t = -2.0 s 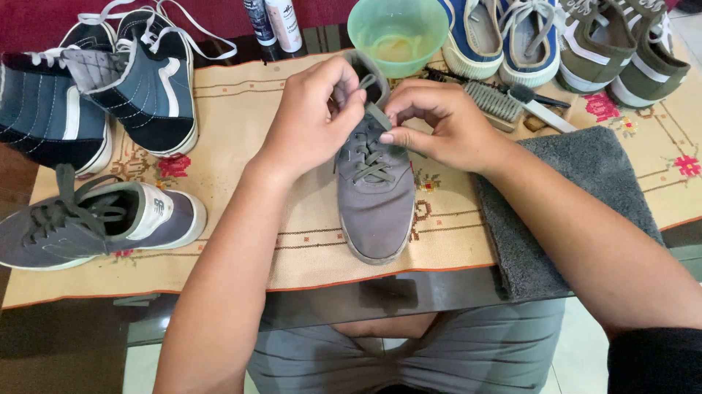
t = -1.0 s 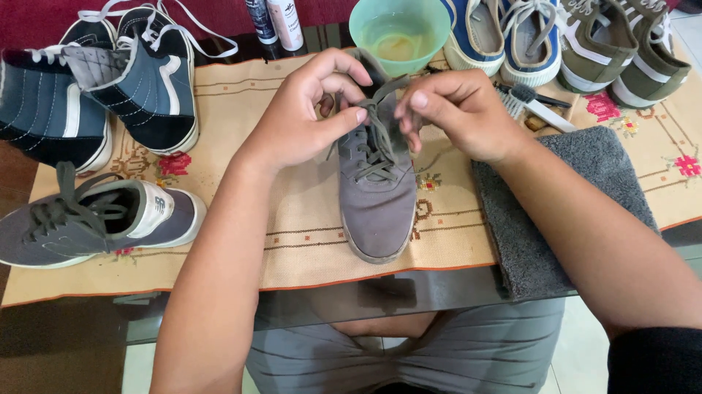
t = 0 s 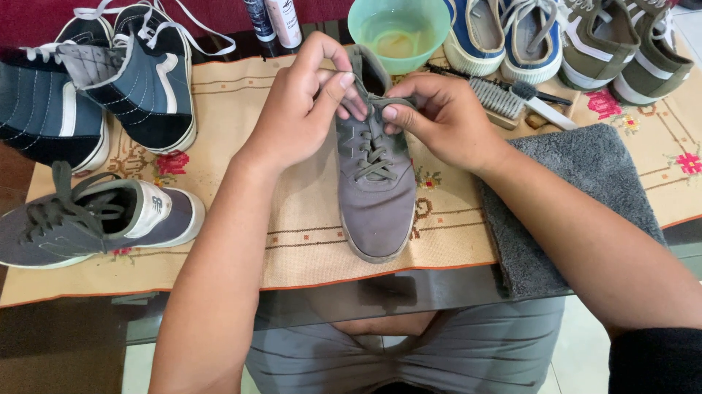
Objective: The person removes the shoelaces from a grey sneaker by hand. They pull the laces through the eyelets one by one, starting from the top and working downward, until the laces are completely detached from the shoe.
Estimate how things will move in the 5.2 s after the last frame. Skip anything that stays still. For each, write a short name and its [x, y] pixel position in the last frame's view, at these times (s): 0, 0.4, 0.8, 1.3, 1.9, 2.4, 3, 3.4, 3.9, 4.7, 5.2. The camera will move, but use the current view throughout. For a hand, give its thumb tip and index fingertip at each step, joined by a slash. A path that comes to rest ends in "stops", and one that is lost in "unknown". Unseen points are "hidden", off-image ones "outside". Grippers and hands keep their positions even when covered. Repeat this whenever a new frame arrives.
grey sneaker: [375, 166] [374, 165] [366, 160] [351, 155] [397, 174] [395, 171] [400, 179] [389, 171] [379, 168] [383, 175] [388, 174]
grey shoelace: [373, 118] [369, 115] [353, 111] [348, 128] [389, 123] [394, 122] [398, 113] [394, 146] [383, 151] [380, 162] [387, 157]
left hand: [351, 73]/[346, 75] [319, 46]/[317, 49] [275, 24]/[273, 29] [325, 50]/[319, 54] [310, 39]/[304, 49] [279, 83]/[271, 33] [380, 131]/[373, 128] [334, 57]/[323, 72] [240, 43]/[228, 22] [354, 125]/[361, 110] [344, 127]/[392, 129]
right hand: [386, 113]/[384, 106] [388, 113]/[383, 101] [387, 115]/[380, 110] [364, 134]/[380, 62] [372, 129]/[383, 126] [378, 118]/[393, 122] [382, 120]/[400, 128] [437, 69]/[421, 97] outside/[535, 60] [385, 139]/[374, 126] [405, 102]/[394, 113]

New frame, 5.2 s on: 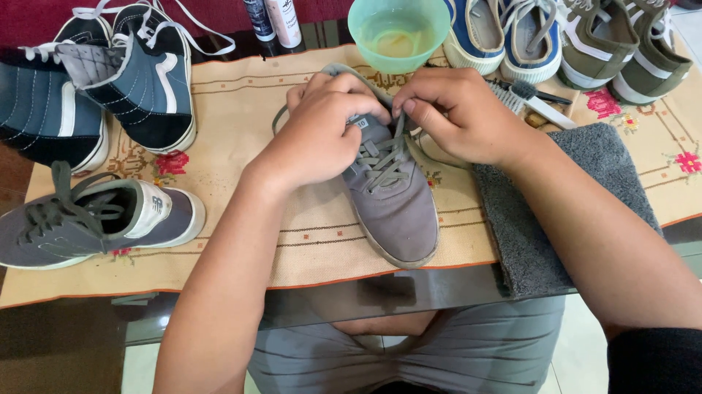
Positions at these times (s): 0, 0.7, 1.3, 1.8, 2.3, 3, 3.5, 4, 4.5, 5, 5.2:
grey shoelace: [387, 155] [390, 153] [383, 156] [384, 156] [385, 155] [388, 154] [387, 154] [383, 152] [381, 153] [370, 154] [371, 155]
left hand: [344, 125]/[392, 128] [393, 128]/[394, 129] [388, 120]/[382, 121] [380, 111]/[372, 117] [371, 119]/[383, 112] [385, 120]/[376, 127] [383, 117]/[378, 113] [243, 39]/[246, 41] [370, 85]/[402, 68] [322, 83]/[338, 89] [327, 109]/[343, 111]
right hand: [405, 101]/[394, 112] [404, 121]/[382, 102] [424, 112]/[385, 106] [429, 110]/[390, 105] [429, 114]/[389, 106] [435, 106]/[393, 103] [432, 109]/[389, 103] [434, 106]/[397, 104] [398, 101]/[389, 106] [364, 167]/[353, 113] [366, 154]/[359, 130]

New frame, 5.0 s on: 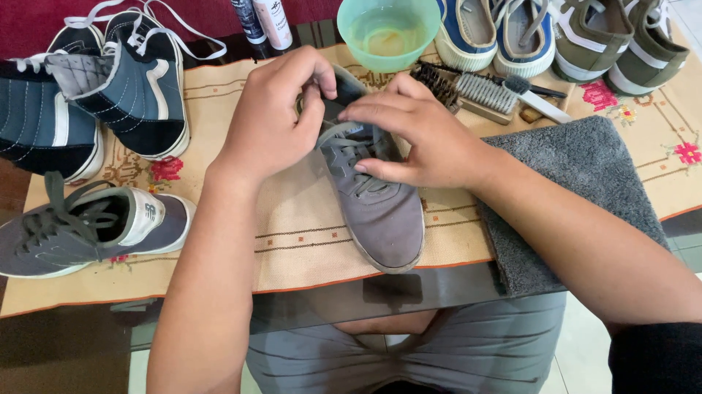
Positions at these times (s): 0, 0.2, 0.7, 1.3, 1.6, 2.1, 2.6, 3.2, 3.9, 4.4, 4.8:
grey sneaker: [372, 181] [373, 178] [373, 173] [376, 179] [378, 180] [381, 177] [382, 178] [384, 180] [386, 180] [400, 177] [395, 178]
grey shoelace: [360, 156] [361, 157] [373, 161] [375, 170] [380, 177] [382, 166] [385, 164] [385, 171] [384, 169] [396, 158] [393, 167]
left hand: [309, 87]/[324, 92] [315, 112]/[331, 114] [320, 136]/[333, 134] [332, 137]/[337, 137] [326, 129]/[342, 133] [326, 130]/[339, 139] [329, 132]/[340, 138] [331, 136]/[339, 137] [334, 136]/[342, 137] [334, 139]/[344, 140] [329, 131]/[345, 133]
right hand: [355, 169]/[341, 116] [356, 156]/[348, 133] [388, 90]/[427, 85] [354, 137]/[353, 121] [374, 137]/[369, 116] [376, 112]/[376, 93] [377, 124]/[372, 111] [356, 135]/[355, 97] [361, 104]/[378, 96] [436, 78]/[435, 107] [389, 107]/[367, 124]

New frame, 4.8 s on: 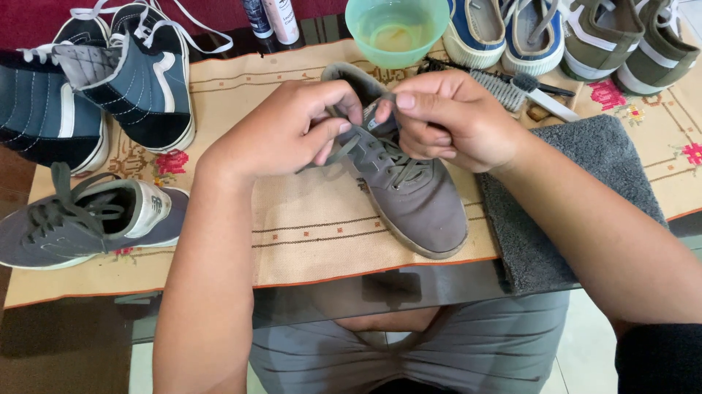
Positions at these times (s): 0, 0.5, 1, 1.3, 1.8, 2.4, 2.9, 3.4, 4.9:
grey sneaker: [404, 173] [380, 166] [381, 170] [379, 169] [379, 166] [381, 169] [375, 167] [370, 166] [365, 163]
grey shoelace: [403, 162] [381, 152] [379, 164] [380, 158] [386, 152] [382, 159] [376, 156] [364, 157] [364, 157]
left hand: [338, 125]/[354, 127] [321, 122]/[338, 123] [327, 120]/[343, 121] [330, 120]/[341, 121] [343, 135]/[347, 121] [343, 144]/[346, 145] [343, 141]/[352, 136] [326, 129]/[321, 148] [321, 128]/[320, 138]
right hand: [400, 101]/[377, 118] [473, 48]/[480, 85] [363, 124]/[360, 109] [400, 85]/[397, 88] [459, 68]/[446, 79] [385, 111]/[373, 113] [389, 108]/[378, 111] [387, 108]/[381, 112] [375, 117]/[381, 120]

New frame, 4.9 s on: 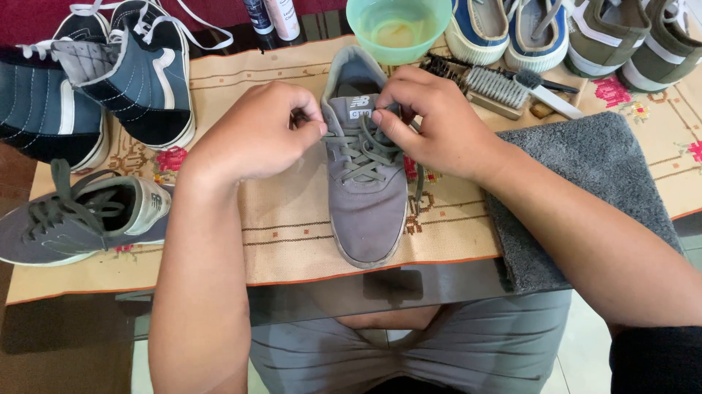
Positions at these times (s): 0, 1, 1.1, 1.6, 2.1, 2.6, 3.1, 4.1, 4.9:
grey shoelace: [364, 153] [361, 151] [356, 151] [355, 148] [361, 153] [361, 151] [370, 164] [377, 175] [362, 157]
left hand: [321, 125]/[319, 134] [328, 137]/[329, 148] [301, 139]/[304, 156] [234, 148]/[237, 147] [340, 137]/[328, 143] [262, 131]/[252, 136] [376, 130]/[376, 135] [368, 142]/[367, 148] [365, 154]/[381, 146]
right hand: [375, 113]/[381, 116] [376, 113]/[386, 116] [381, 115]/[386, 116] [382, 112]/[387, 114] [381, 111]/[386, 114] [383, 110]/[390, 116] [417, 123]/[387, 117] [381, 125]/[375, 108] [385, 121]/[380, 106]

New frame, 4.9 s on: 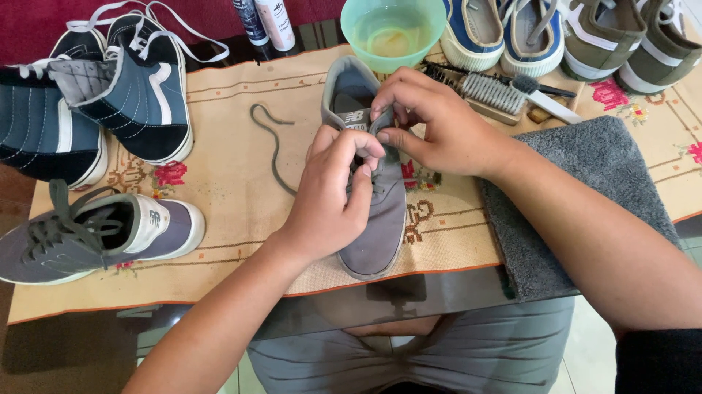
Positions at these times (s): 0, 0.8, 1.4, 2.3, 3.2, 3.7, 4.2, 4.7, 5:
grey sneaker: [374, 172] [371, 172] [372, 172] [366, 172] [363, 168] [367, 171] [365, 171] [360, 171] [358, 173]
grey shoelace: [360, 170] [360, 177] [376, 180] [368, 179] [362, 178] [389, 195] [359, 181] stops
left hand: [363, 166]/[378, 158] [366, 182]/[375, 185] [369, 167]/[345, 187] [365, 152]/[343, 154] [433, 291]/[419, 294] [378, 183]/[384, 181] [343, 149]/[330, 148] [332, 152]/[325, 157] [336, 168]/[340, 164]
right hand: [382, 132]/[377, 117] [380, 132]/[376, 115] [379, 132]/[377, 116] [378, 133]/[374, 117] [376, 135]/[372, 119] [378, 132]/[371, 119] [369, 152]/[376, 154] [386, 137]/[422, 139] [369, 171]/[362, 160]

